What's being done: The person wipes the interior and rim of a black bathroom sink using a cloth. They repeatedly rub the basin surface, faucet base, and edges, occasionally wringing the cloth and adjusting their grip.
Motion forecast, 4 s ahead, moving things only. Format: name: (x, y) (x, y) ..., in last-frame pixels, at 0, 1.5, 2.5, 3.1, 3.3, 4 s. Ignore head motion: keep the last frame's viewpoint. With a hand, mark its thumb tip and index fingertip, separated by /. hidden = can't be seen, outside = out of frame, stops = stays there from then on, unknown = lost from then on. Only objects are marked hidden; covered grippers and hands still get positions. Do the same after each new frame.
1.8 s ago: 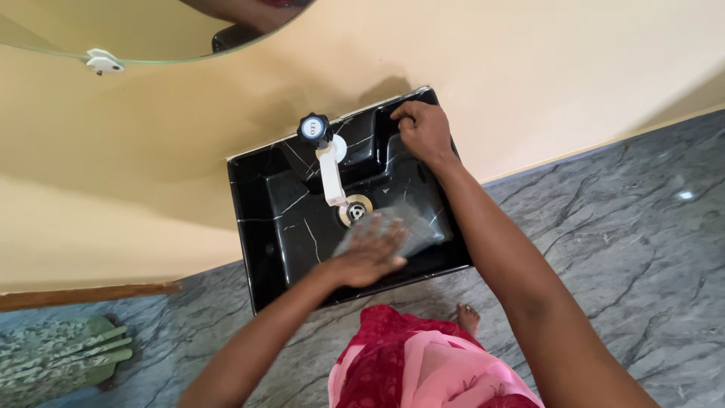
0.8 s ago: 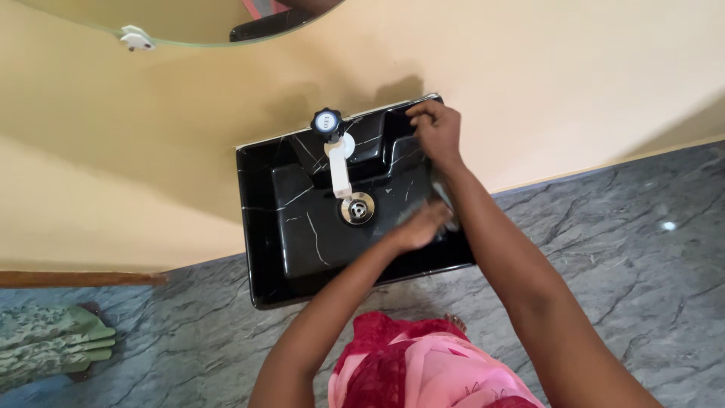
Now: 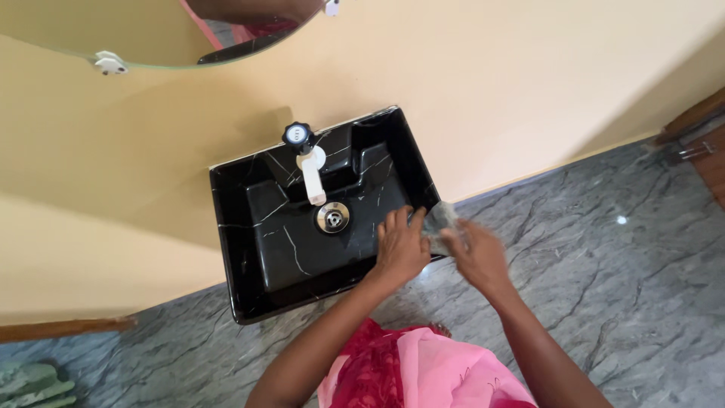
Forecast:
grey cleaning cloth: (439, 228) (437, 236) (389, 160) (444, 239) (446, 235) (396, 168)
left hand: (427, 239)/(420, 213) (426, 228)/(418, 229) (402, 206)/(384, 170) (429, 245)/(431, 241) (434, 240)/(431, 236) (413, 226)/(396, 184)
right hand: (446, 233)/(461, 219) (439, 239)/(444, 231) (394, 143)/(412, 135) (440, 239)/(450, 222) (441, 236)/(456, 226) (395, 140)/(413, 122)

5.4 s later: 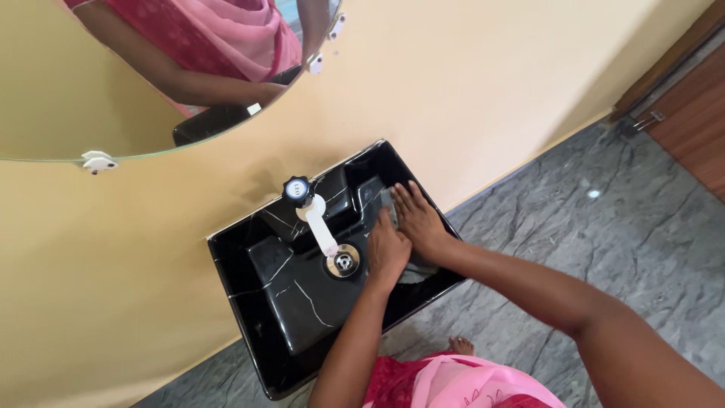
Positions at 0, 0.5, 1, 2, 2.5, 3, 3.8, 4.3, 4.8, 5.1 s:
grey cleaning cloth: (406, 238) (365, 196) (366, 206) (372, 218) (362, 156) (366, 191) (334, 199) (343, 178) (349, 182) (368, 197)
left hand: (397, 230)/(386, 206) (378, 223)/(363, 204) (402, 233)/(372, 211) (391, 241)/(383, 227) (400, 237)/(378, 217) (386, 237)/(384, 229) (406, 235)/(386, 224) (367, 213)/(351, 204) (379, 204)/(371, 201) (378, 208)/(369, 205)
right hand: (404, 225)/(394, 199) (361, 202)/(368, 173) (369, 179)/(369, 175) (368, 203)/(362, 193) (364, 176)/(362, 146) (363, 196)/(359, 185) (337, 210)/(331, 201) (352, 178)/(353, 174) (364, 174)/(358, 176) (366, 168)/(360, 169)

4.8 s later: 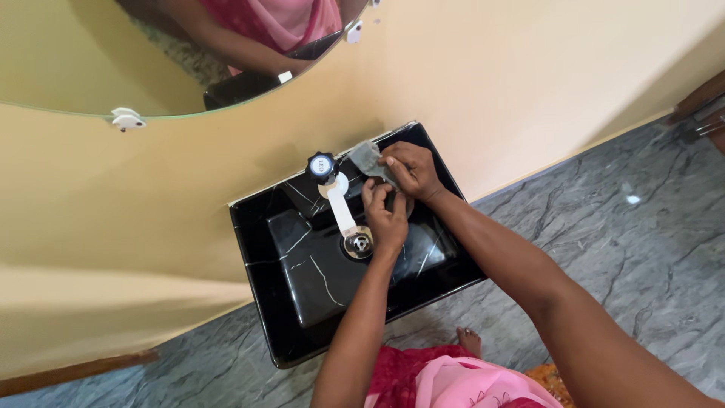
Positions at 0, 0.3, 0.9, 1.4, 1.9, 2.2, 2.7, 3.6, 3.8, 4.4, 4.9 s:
grey cleaning cloth: (374, 167) (391, 184) (329, 200) (289, 184) (315, 208) (291, 198) (297, 208) (269, 208) (260, 206) (269, 209) (296, 286)
left hand: (402, 192)/(394, 189) (401, 196)/(392, 192) (310, 207)/(296, 197) (343, 204)/(314, 169) (372, 210)/(322, 189) (348, 200)/(286, 182) (342, 214)/(295, 201) (282, 217)/(260, 201) (270, 208)/(248, 190) (258, 227)/(251, 227) (287, 304)/(274, 308)
right hand: (391, 159)/(383, 161) (393, 154)/(387, 154) (369, 176)/(363, 168) (382, 144)/(380, 141) (384, 140)/(384, 137) (384, 134)/(384, 132) (387, 130)/(390, 128) (394, 125)/(394, 126) (394, 127)/(394, 128) (390, 126)/(392, 126) (390, 121)/(389, 124)

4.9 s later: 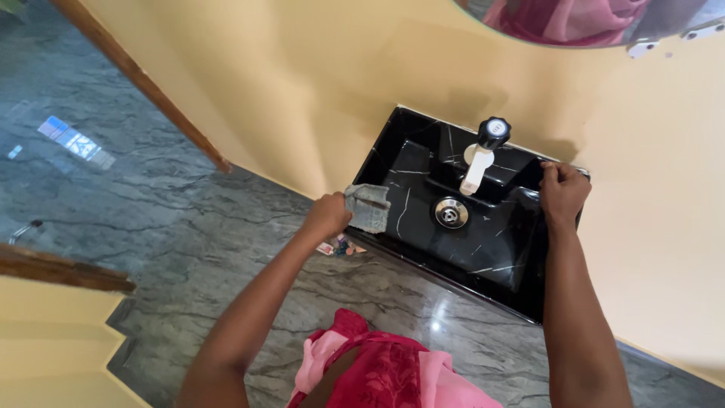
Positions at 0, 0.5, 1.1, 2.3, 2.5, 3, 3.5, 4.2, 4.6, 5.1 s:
grey cleaning cloth: (366, 207) (394, 254) (515, 314) (449, 286) (480, 301) (369, 247) (433, 278) (395, 258) (389, 254) (474, 252)
left hand: (350, 212)/(338, 206) (394, 265)/(395, 248) (481, 313)/(474, 273) (429, 292)/(433, 284) (468, 305)/(473, 298) (350, 260)/(354, 244) (415, 288)/(416, 278) (372, 275)/(376, 255) (384, 264)/(366, 261) (458, 276)/(475, 243)
right hand: (551, 163)/(546, 166) (508, 233)/(508, 212) (575, 320)/(582, 306) (437, 307)/(456, 290) (474, 322)/(496, 310) (355, 267)/(371, 258) (417, 302)/(440, 282) (374, 258)/(392, 271) (403, 260)/(405, 269) (469, 269)/(497, 240)

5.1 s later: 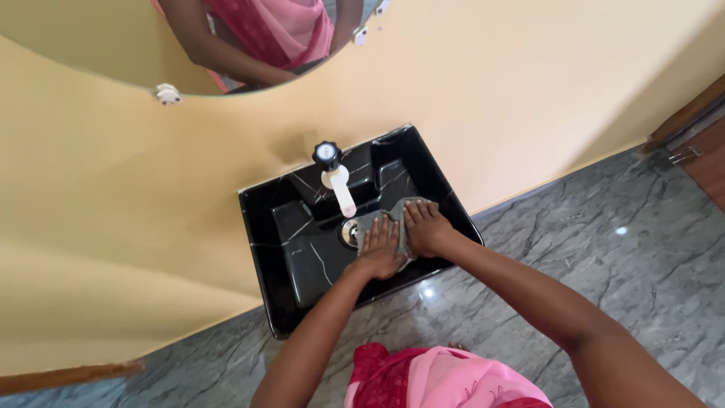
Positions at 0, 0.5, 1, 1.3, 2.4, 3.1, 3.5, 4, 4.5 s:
grey cleaning cloth: (399, 229) (392, 206) (367, 259) (356, 260) (330, 278) (297, 219) (296, 212) (327, 275) (423, 265)
left hand: (405, 256)/(394, 221) (411, 230)/(388, 199) (364, 277)/(362, 261) (359, 282)/(345, 262) (332, 294)/(324, 295) (307, 247)/(300, 217) (303, 221)/(297, 204) (325, 288)/(323, 297) (433, 277)/(415, 283)
right hand: (407, 244)/(405, 207) (392, 201)/(390, 174) (385, 274)/(386, 245) (368, 282)/(369, 256) (333, 291)/(332, 275) (309, 258)/(307, 223) (309, 257)/(307, 219) (341, 289)/(329, 281) (447, 269)/(437, 260)

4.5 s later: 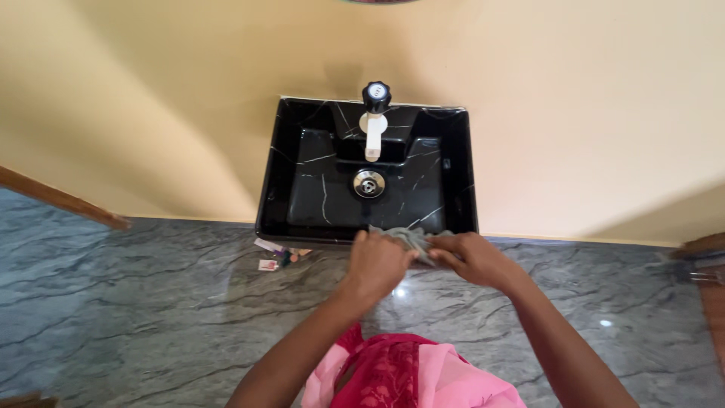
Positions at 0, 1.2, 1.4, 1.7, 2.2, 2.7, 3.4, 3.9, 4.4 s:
grey cleaning cloth: (413, 240) (272, 226) (295, 234) (297, 202) (298, 151) (281, 205) (368, 241) (455, 257) (469, 240)
left hand: (418, 253)/(399, 253) (274, 246)/(272, 228) (283, 233)/(273, 213) (292, 176)/(282, 149) (299, 132)/(300, 117) (277, 204)/(279, 178) (378, 229)/(350, 247) (462, 263)/(456, 264) (434, 279)/(435, 247)
right hand: (434, 254)/(429, 243) (293, 244)/(291, 223) (349, 219)/(353, 205) (358, 214)/(361, 213) (360, 208)/(363, 208) (353, 217)/(357, 216) (436, 266)/(434, 258) (478, 273)/(478, 271) (480, 234)/(465, 230)

